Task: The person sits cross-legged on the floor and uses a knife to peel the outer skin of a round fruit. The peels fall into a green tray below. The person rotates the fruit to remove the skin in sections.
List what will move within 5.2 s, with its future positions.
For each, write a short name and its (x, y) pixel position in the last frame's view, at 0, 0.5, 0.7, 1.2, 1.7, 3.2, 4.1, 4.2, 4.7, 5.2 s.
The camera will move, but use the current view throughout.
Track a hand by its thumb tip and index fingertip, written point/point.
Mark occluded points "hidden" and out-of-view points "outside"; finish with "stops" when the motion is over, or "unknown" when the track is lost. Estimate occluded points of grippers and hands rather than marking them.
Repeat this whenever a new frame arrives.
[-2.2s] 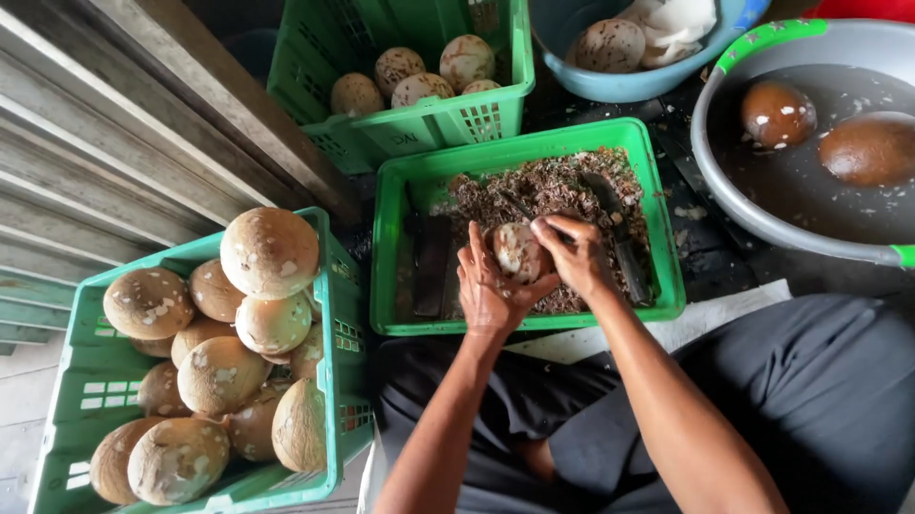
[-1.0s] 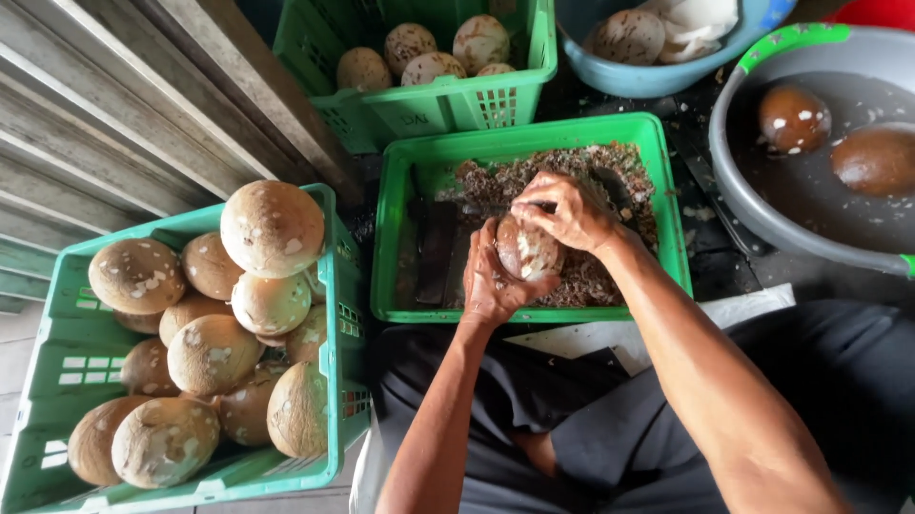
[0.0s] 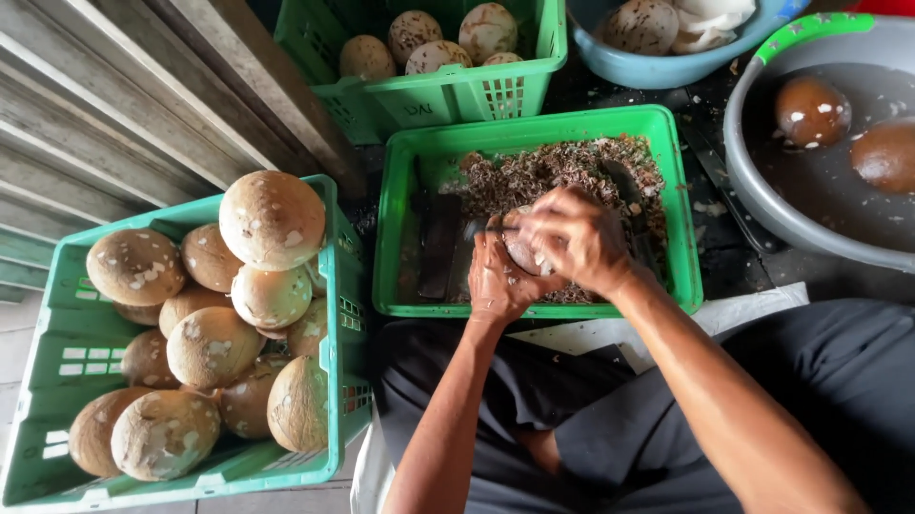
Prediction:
partly peeled coconut: (530, 244) (534, 241) (536, 238) (550, 237) (532, 245) (543, 231) (536, 234) (532, 231) (538, 237) (539, 239)
dark peeling knife: (493, 227) (503, 220) (552, 209) (591, 198) (503, 234) hidden (579, 195) (585, 183) (533, 200) (551, 201)
left hand: (568, 279)/(502, 215) (564, 275)/(496, 224) (570, 271)/(502, 220) (584, 298)/(516, 179) (557, 268)/(509, 203) (572, 267)/(524, 192) (575, 259)/(500, 209) (582, 271)/(510, 206) (570, 269)/(513, 203) (580, 269)/(509, 204)
right hand: (528, 231)/(524, 227) (538, 234)/(533, 234) (560, 221)/(557, 214) (599, 208)/(593, 210) (527, 242)/(526, 236) (545, 206)/(542, 195) (587, 210)/(580, 209) (593, 202)/(591, 200) (549, 209)/(547, 205) (562, 216)/(566, 208)

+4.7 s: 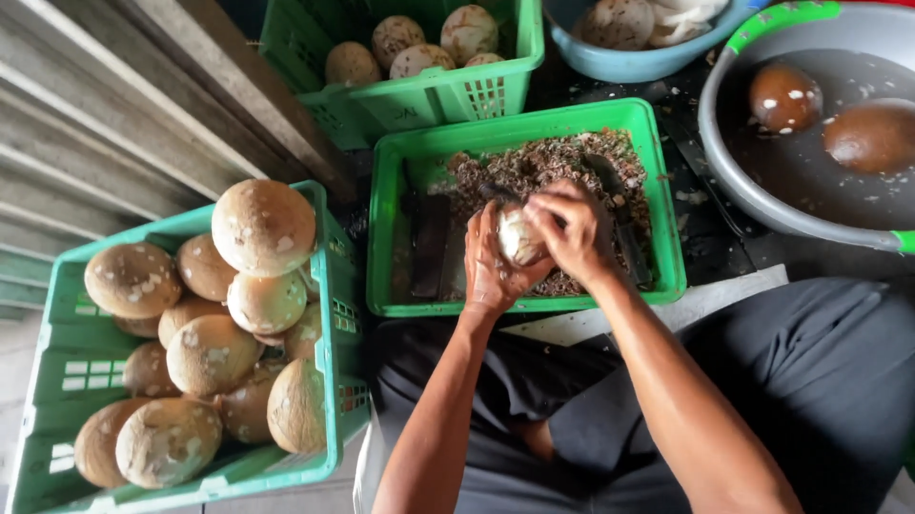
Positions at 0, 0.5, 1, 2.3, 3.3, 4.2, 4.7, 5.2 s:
dark peeling knife: (515, 200) (534, 200) (482, 239) (508, 204) (548, 192) (524, 192) (534, 193) (523, 185)
left hand: (554, 264)/(496, 203) (563, 264)/(491, 205) (534, 256)/(490, 205) (552, 253)/(491, 200) (552, 257)/(489, 204) (554, 259)/(502, 193) (549, 273)/(496, 203) (555, 261)/(497, 198)
right hand: (531, 208)/(529, 204) (545, 214)/(549, 206) (508, 246)/(504, 238) (529, 215)/(525, 212) (546, 206)/(549, 203) (532, 204)/(532, 196) (542, 205)/(546, 197) (539, 196)/(539, 189)

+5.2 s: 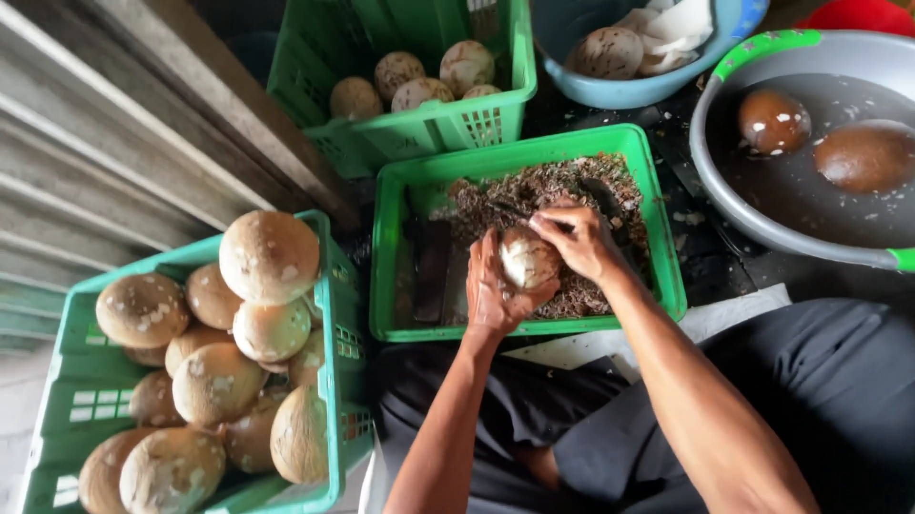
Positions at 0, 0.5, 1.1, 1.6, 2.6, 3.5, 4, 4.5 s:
dark peeling knife: (520, 214) (520, 221) (549, 211) (540, 231) hidden (502, 247) (520, 239) hidden
right hand: (536, 225)/(535, 218) (524, 233)/(526, 228) (551, 231)/(562, 224) (542, 248)/(545, 246) (515, 235)/(513, 228) (519, 257)/(521, 254) (526, 247)/(522, 242) (518, 237)/(523, 224)

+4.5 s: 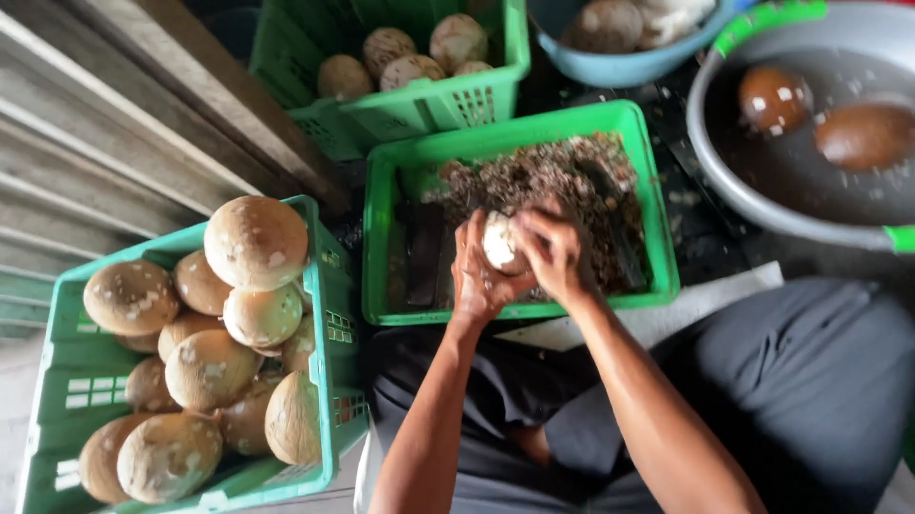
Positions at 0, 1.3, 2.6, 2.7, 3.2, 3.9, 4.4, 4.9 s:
partly peeled coconut: (506, 243) (514, 266) (514, 247) (514, 244) (515, 245) (511, 239) (510, 245) (509, 251)
dark peeling knife: hidden (553, 205) (501, 213) (509, 203) (516, 204) (529, 207) (549, 220) (558, 195)
left hand: (542, 276)/(484, 210) (503, 303)/(521, 213) (539, 284)/(487, 212) (543, 281)/(487, 208) (543, 283)/(481, 220) (520, 279)/(471, 217) (545, 275)/(462, 216) (528, 299)/(486, 198)
right hand: (508, 227)/(513, 213) (557, 219)/(550, 223) (509, 219)/(506, 218) (517, 213)/(514, 207) (520, 215)/(523, 212) (531, 222)/(531, 219) (545, 224)/(540, 223) (563, 215)/(561, 215)

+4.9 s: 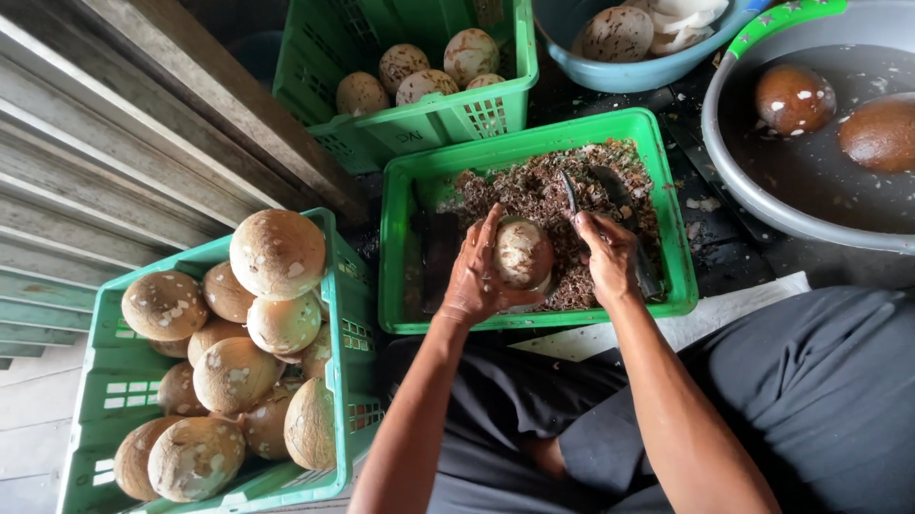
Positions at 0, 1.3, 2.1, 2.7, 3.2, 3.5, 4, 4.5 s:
dark peeling knife: (572, 197) (519, 213) (523, 202) (508, 208) (494, 223) (526, 202) (548, 206) (518, 209)
left hand: (541, 303)/(499, 202) (547, 293)/(509, 213) (557, 274)/(487, 218) (544, 281)/(505, 209) (551, 284)/(495, 221) (540, 281)/(491, 217) (559, 274)/(500, 221) (557, 280)/(494, 224)
right hand: (578, 218)/(575, 217) (514, 220)/(515, 218) (527, 214)/(529, 212) (514, 218)/(515, 212) (513, 231)/(511, 227) (529, 219)/(532, 215) (549, 216)/(552, 212) (522, 217)/(524, 215)

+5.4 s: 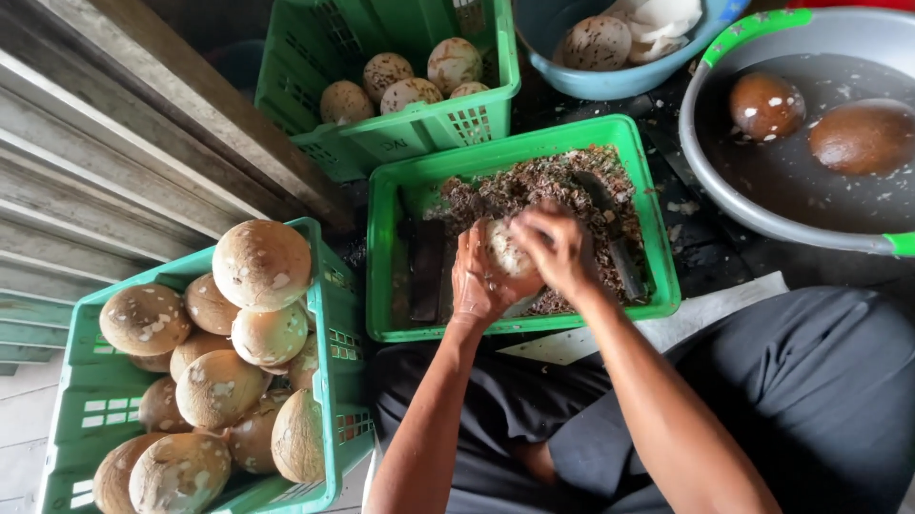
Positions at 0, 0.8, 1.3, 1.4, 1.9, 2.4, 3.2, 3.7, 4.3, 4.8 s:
dark peeling knife: hidden (521, 209) (513, 222) (524, 205) (541, 223) (511, 227) (501, 224) (510, 225) (520, 226) (520, 219)
right hand: (512, 230)/(513, 226) (516, 220)/(522, 214) (515, 238)/(519, 234) (527, 222)/(537, 217) (539, 229)/(536, 233) (524, 244)/(522, 244) (507, 232)/(506, 232) (520, 233)/(519, 231) (527, 238)/(525, 234) (519, 235)/(528, 226)

